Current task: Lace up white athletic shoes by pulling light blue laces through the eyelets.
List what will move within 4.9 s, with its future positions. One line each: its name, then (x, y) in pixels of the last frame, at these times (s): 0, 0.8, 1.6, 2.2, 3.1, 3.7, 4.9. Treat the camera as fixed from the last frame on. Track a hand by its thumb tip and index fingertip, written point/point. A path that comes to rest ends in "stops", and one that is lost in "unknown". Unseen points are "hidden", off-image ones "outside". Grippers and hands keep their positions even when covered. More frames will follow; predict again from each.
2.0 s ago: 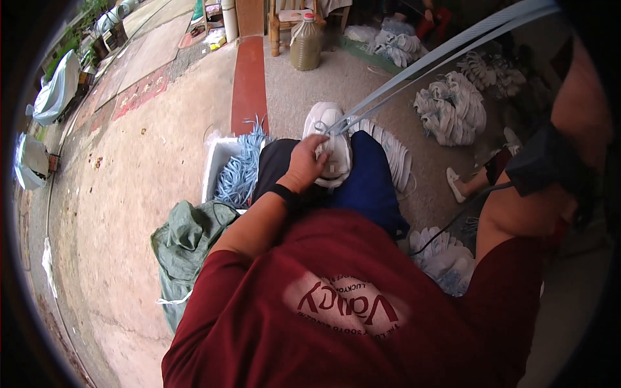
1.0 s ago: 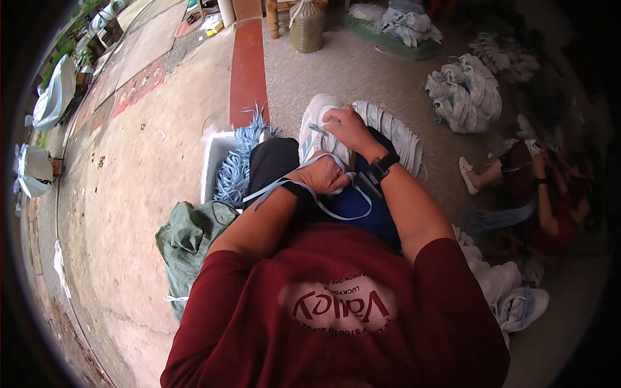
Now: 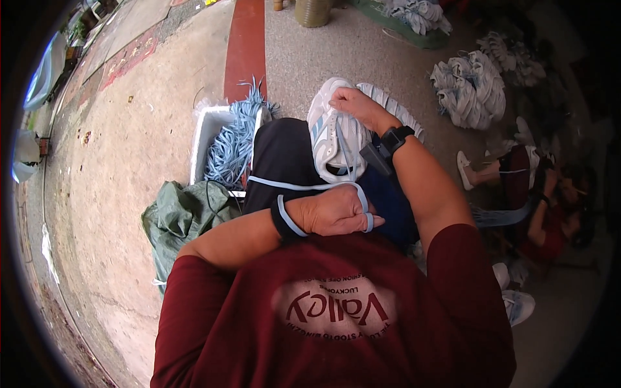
light blue shoelace: (347, 170) (341, 165) (350, 169) (348, 157) (344, 131) (343, 122) (342, 117)
left hand: (375, 217)/(346, 217) (376, 217)/(363, 211) (408, 224)/(380, 228) (389, 233)/(383, 221) (158, 163)/(173, 175) (288, 142)/(275, 126) (309, 121)/(307, 120)
right hand: (330, 105)/(335, 111) (350, 115)/(344, 109) (334, 107)/(332, 111) (363, 120)/(359, 118) (429, 145)/(420, 153) (395, 153)/(410, 136) (383, 126)/(382, 128)

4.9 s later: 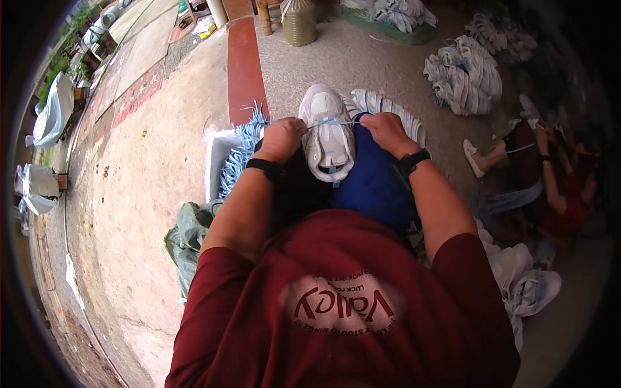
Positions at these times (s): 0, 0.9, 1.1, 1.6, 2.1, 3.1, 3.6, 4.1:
left hand: (301, 130)/(299, 129) (145, 248)/(146, 247) (148, 260)/(148, 264) (275, 173)/(275, 176) (302, 125)/(302, 126) (304, 127)/(303, 130) (306, 126)/(307, 126) (309, 120)/(308, 118)
right hand: (369, 123)/(369, 125) (548, 194)/(547, 197) (549, 201)/(547, 203) (372, 164)/(380, 165) (344, 120)/(350, 123) (345, 129)/(342, 125) (343, 130)/(344, 130) (328, 153)/(330, 152)

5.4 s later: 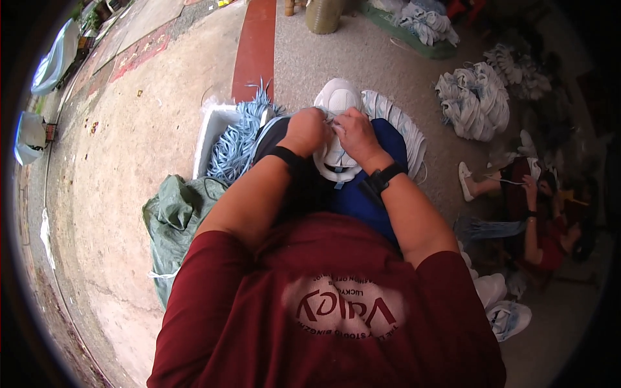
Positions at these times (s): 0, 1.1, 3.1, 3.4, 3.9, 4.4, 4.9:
light blue shoelace: (331, 118) (363, 151) (341, 122) (338, 122) (342, 122) (340, 123) (346, 124)
left hand: (327, 127)/(321, 126) (343, 135)/(339, 132) (317, 111)/(312, 114) (311, 113)/(308, 117) (320, 113)/(318, 122) (322, 122)/(316, 126) (328, 134)/(325, 125)
right hand: (339, 125)/(337, 122) (385, 153)/(384, 161) (354, 124)/(354, 133) (355, 122)/(351, 129) (356, 119)/(357, 130) (356, 125)/(361, 132) (440, 140)/(448, 140)

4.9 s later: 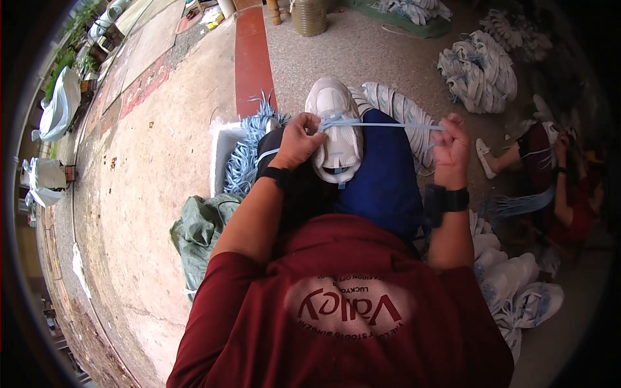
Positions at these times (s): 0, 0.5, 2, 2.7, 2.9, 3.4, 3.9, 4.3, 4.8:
left hand: (324, 135)/(320, 127) (274, 150)/(268, 153) (266, 149)/(265, 148) (176, 251)/(175, 251) (179, 258)/(177, 262) (245, 178)/(244, 183) (312, 127)/(307, 132) (308, 130)/(304, 134) (308, 132)/(304, 135)
right hand: (437, 120)/(446, 119) (433, 131)/(440, 129) (380, 128)/(378, 128) (510, 213)/(510, 217) (506, 224)/(505, 229) (472, 187)/(469, 186) (360, 116)/(364, 116) (354, 116)/(356, 120) (352, 115)/(355, 115)

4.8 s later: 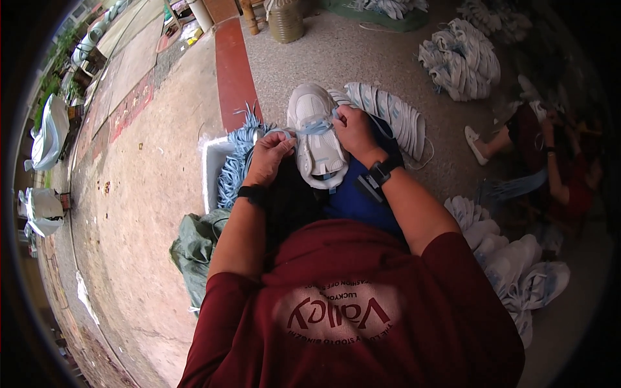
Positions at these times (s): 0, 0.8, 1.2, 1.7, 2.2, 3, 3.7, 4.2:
light blue shoelace: (314, 127) (317, 126) (311, 126) (309, 129) (309, 128) (298, 132) (323, 133) (315, 131)
left hand: (292, 140)/(289, 144) (298, 142)/(293, 146) (299, 137)/(296, 143) (304, 134)/(302, 138) (305, 133)/(300, 139) (304, 145)/(305, 139) (299, 144)/(295, 143) (225, 187)/(223, 182)
right hand: (334, 118)/(338, 118) (338, 130)/(338, 130) (333, 130)/(333, 131) (322, 137)/(318, 137) (323, 135)/(313, 133) (313, 140)/(313, 140) (388, 127)/(390, 132) (403, 136)/(402, 127)

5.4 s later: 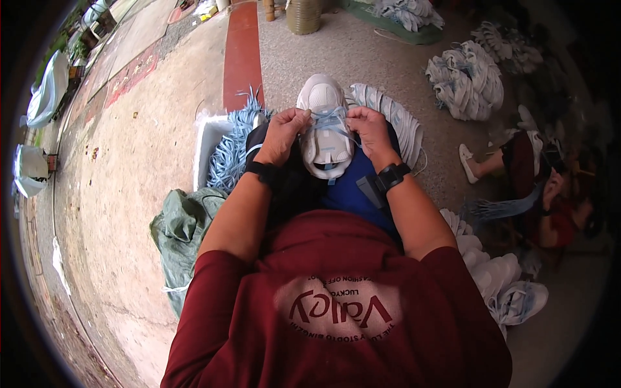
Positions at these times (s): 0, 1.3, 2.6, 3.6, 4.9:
left hand: (308, 111)/(311, 123) (288, 126)/(281, 120) (157, 214)/(158, 214) (311, 129)/(308, 132) (308, 128)/(306, 133)
right hand: (346, 120)/(347, 117) (380, 133)/(382, 119) (499, 195)/(499, 199) (346, 118)/(353, 124) (347, 127)/(345, 128)

